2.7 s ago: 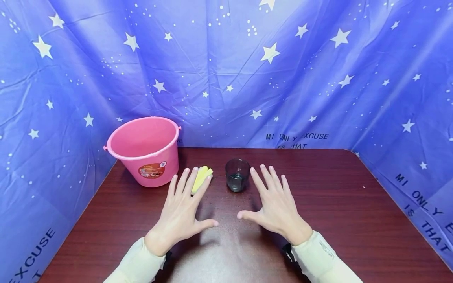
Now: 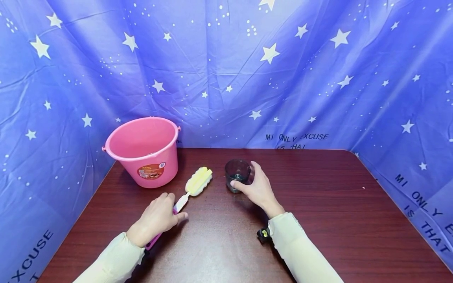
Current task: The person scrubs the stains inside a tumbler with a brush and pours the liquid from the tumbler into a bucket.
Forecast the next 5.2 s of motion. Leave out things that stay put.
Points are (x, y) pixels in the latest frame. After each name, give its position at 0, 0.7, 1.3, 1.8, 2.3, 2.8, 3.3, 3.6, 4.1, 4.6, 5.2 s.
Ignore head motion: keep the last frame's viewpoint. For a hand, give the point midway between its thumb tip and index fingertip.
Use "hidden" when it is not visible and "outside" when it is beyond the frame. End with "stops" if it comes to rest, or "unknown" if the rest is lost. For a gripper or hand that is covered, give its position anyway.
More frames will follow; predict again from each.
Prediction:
sponge brush with pink handle: (181, 203) (182, 203) (183, 202) (181, 201) (180, 199) (178, 196) (179, 194) (179, 193) (179, 191) (180, 188) (179, 184)
left hand: (185, 213) (185, 215) (183, 214) (181, 214) (177, 210) (173, 206) (174, 202) (175, 201) (176, 199) (176, 196) (174, 192)

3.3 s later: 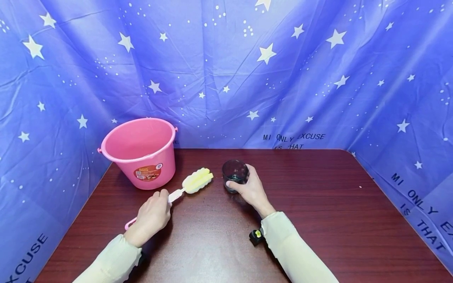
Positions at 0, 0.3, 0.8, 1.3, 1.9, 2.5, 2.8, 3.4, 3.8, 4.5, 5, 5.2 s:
sponge brush with pink handle: (176, 195) (176, 194) (176, 192) (176, 190) (176, 186) (177, 182) (179, 180) (184, 178) (188, 175) (194, 173) (197, 172) (198, 171)
left hand: (171, 204) (173, 202) (174, 200) (173, 197) (172, 194) (172, 191) (173, 188) (179, 185) (185, 181) (191, 178) stops

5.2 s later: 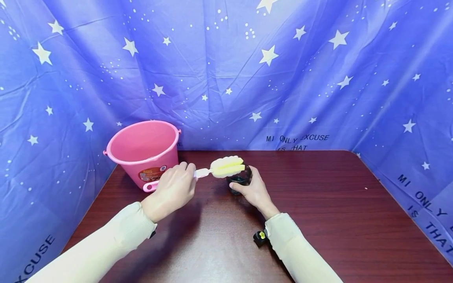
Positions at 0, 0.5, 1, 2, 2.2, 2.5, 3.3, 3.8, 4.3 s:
sponge brush with pink handle: (201, 173) (201, 172) (202, 170) (210, 163) (213, 163) (216, 162) (224, 161) (229, 162) (230, 162)
left hand: (196, 177) (197, 176) (199, 172) (208, 162) (209, 160) (214, 158) (224, 155) (231, 156) (234, 156)

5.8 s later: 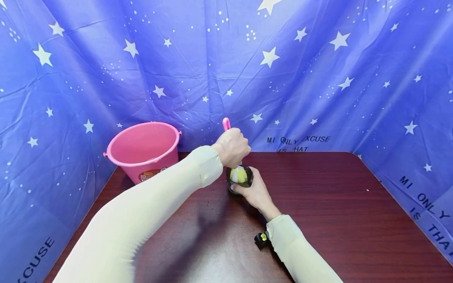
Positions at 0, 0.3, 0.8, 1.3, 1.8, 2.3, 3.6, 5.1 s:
left hand: (245, 159) (248, 157) (248, 152) (247, 152) (246, 155) (249, 156) (250, 147) (257, 154)

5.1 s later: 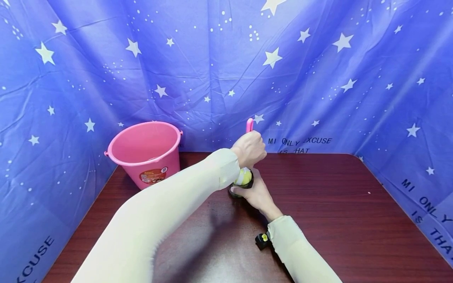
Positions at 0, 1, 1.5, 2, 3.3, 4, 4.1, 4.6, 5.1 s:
left hand: (258, 155) (251, 153) (248, 155) (253, 157) (252, 152) (249, 155) (250, 156) (255, 154) (252, 151)

